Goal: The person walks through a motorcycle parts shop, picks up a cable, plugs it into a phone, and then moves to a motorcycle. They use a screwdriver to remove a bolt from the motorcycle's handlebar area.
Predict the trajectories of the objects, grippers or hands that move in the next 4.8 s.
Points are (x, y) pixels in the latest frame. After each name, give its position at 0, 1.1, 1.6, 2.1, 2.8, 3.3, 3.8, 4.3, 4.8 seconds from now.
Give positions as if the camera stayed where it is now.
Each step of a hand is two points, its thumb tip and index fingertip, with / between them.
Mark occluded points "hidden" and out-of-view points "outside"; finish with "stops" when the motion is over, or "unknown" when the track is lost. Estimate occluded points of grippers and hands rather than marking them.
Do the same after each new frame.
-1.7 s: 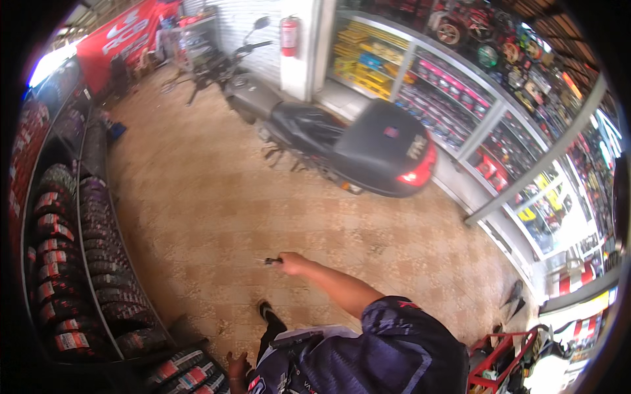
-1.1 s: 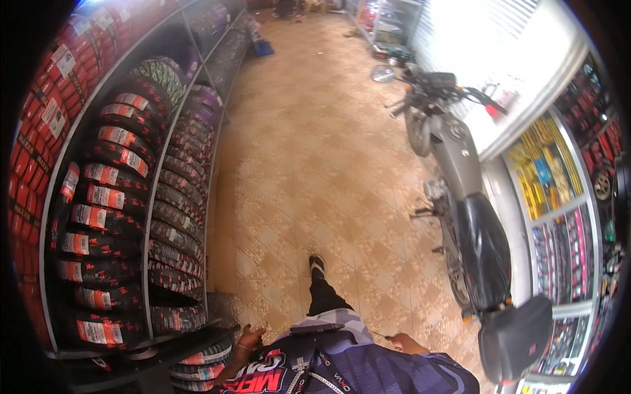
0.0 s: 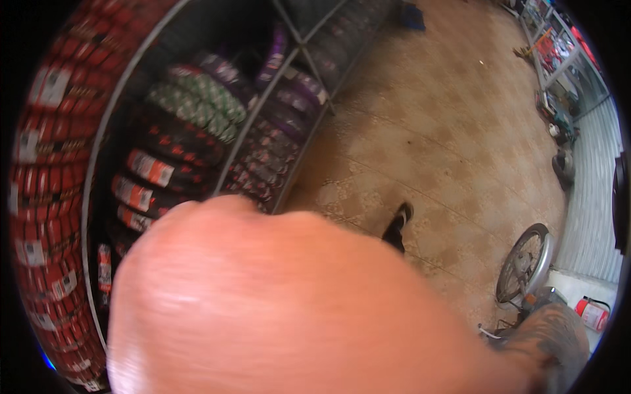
black-handled screwdriver: hidden hidden (536, 55) (529, 67) outside outside outside outside outside
left hand: (340, 236)/(323, 215) (458, 70)/(441, 65) (477, 33)/(464, 31) (473, 13)/(462, 14) outside outside outside outside outside
right hand: (245, 388)/(231, 366) (517, 181)/(518, 188) (537, 55)/(537, 62) (526, 62)/(530, 72) outside (515, 16)/(517, 20) outside outside outside

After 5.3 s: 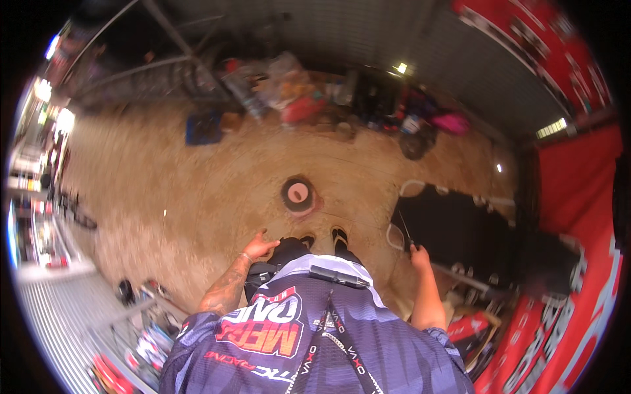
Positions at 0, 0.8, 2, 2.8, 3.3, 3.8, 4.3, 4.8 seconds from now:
black-handled screwdriver: (408, 236) hidden (126, 283) (121, 365) (123, 373) (124, 381) stops
left hand: (278, 244)/(265, 230) (237, 263)/(231, 264) (234, 287)/(245, 298) (244, 325)/(266, 323) (238, 339)/(261, 337) (260, 348)/(281, 345) (271, 347)/(290, 340) (270, 348)/(291, 342)
right hand: (410, 245)/(412, 249) (332, 168)/(343, 172) (123, 272)/(129, 273) (119, 365)/(119, 359) outside/(129, 393) outside outside outside

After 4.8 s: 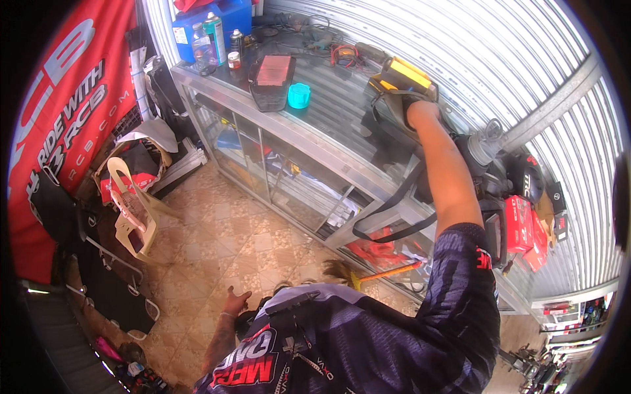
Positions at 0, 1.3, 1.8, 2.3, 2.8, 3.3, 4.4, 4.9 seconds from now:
white charging cable with black plug: hidden (428, 103) (425, 88) (441, 83) (441, 94) (425, 91) (414, 86) (341, 82)
dark olive-grey bag: (397, 114) (411, 119) (411, 119) (426, 114) (431, 130) stops
left hand: (249, 294)/(231, 286) (254, 294)/(235, 289) (256, 295)/(237, 289) (255, 298)/(237, 292) (257, 297)/(236, 291) (257, 298)/(236, 293) (261, 297)/(238, 293) (261, 300)/(237, 298)
right hand: (415, 118)/(416, 114) (428, 84)/(427, 79) (423, 53)/(418, 51) (446, 41)/(441, 40) (464, 54)/(463, 54) (446, 43)/(444, 44) (401, 42)/(393, 37) (365, 9)/(344, 8)

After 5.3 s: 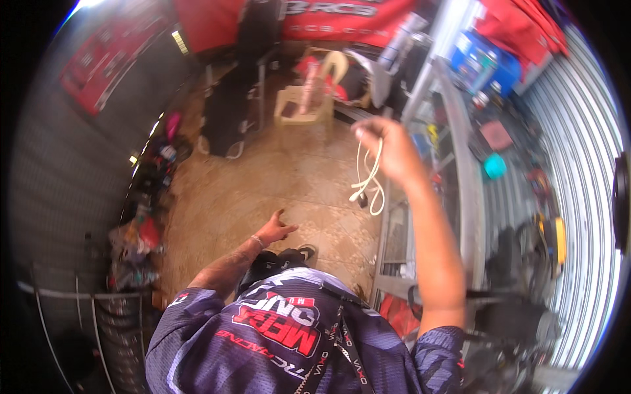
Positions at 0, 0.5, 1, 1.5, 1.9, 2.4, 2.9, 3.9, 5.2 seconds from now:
white charging cable with black plug: (369, 179) (229, 177) (199, 159) (177, 125) (168, 117) (155, 94) (137, 118) (151, 96) (192, 41)
left hand: (296, 228)/(283, 211) (239, 189)/(233, 182) (200, 169)/(203, 170) (180, 138)/(183, 140) (164, 135)/(168, 138) (142, 132)/(147, 136) (134, 112)/(136, 115) (141, 99)/(140, 100) (170, 59)/(170, 60)
right hand: (358, 134)/(358, 130) (207, 155)/(207, 157) (171, 139)/(172, 143) (166, 110)/(161, 111) (163, 98)/(164, 102) (163, 57)/(162, 63) (149, 113)/(150, 114) (165, 91)/(167, 90) (220, 21)/(223, 19)

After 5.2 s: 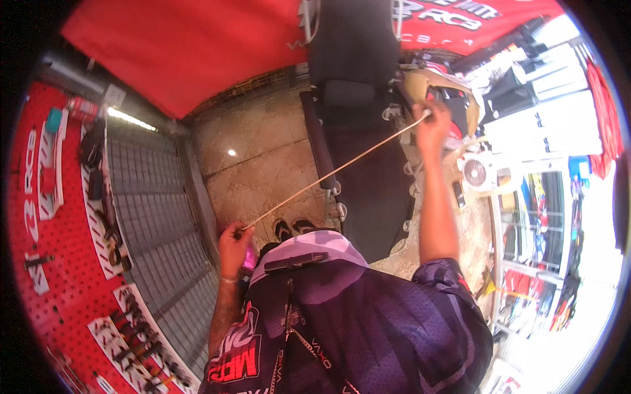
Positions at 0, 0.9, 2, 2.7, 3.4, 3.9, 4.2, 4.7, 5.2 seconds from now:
white charging cable with black plug: (333, 172) (311, 195) (298, 215) (310, 215) (239, 180) (266, 185) (256, 172) (321, 190) (341, 211)
black folding lounge chair: (360, 138) (360, 138) (360, 175) (352, 199) (365, 166) (376, 187) (384, 202) (390, 202) (390, 202)
left hand: (252, 229)/(247, 228) (247, 222)/(242, 224) (261, 211)/(254, 215) (275, 194)/(266, 195) (249, 199)/(244, 202) (245, 207)/(241, 211) (249, 209)/(244, 213) (250, 203)/(244, 204) (257, 203)/(251, 204)
right hand: (418, 108)/(424, 104) (379, 158)/(383, 158) (355, 256)/(373, 249) (344, 282)/(357, 282) (290, 76)/(293, 62) (323, 113)/(321, 105) (341, 122)/(335, 114) (394, 199)/(401, 185) (430, 231)/(433, 227)

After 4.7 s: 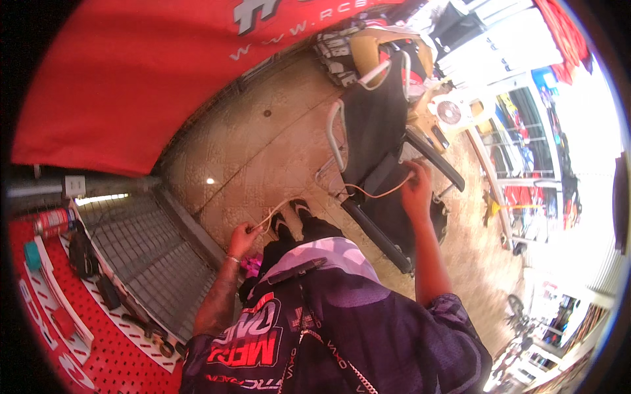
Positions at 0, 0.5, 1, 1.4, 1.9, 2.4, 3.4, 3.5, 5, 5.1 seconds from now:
white charging cable with black plug: (330, 191) (355, 203) (372, 191) (308, 186) (284, 136) (227, 85) (273, 31) (276, 29) (317, 35) (308, 30)
left hand: (261, 228)/(255, 231) (269, 226)/(262, 229) (280, 228)/(275, 231) (263, 215)/(258, 217) (229, 189)/(225, 193) (212, 124)/(208, 129) (271, 40)/(269, 39) (275, 37)/(273, 37) (305, 33)/(298, 36) (300, 32)/(292, 35)
right hand: (405, 177)/(407, 162) (441, 191)/(443, 186) (449, 147)/(453, 143) (388, 118)/(390, 113) (381, 59)/(381, 54) (283, 32)/(281, 29) (276, 26)/(275, 26) (279, 25)/(277, 25) (326, 33)/(325, 30) (318, 26)/(314, 23)

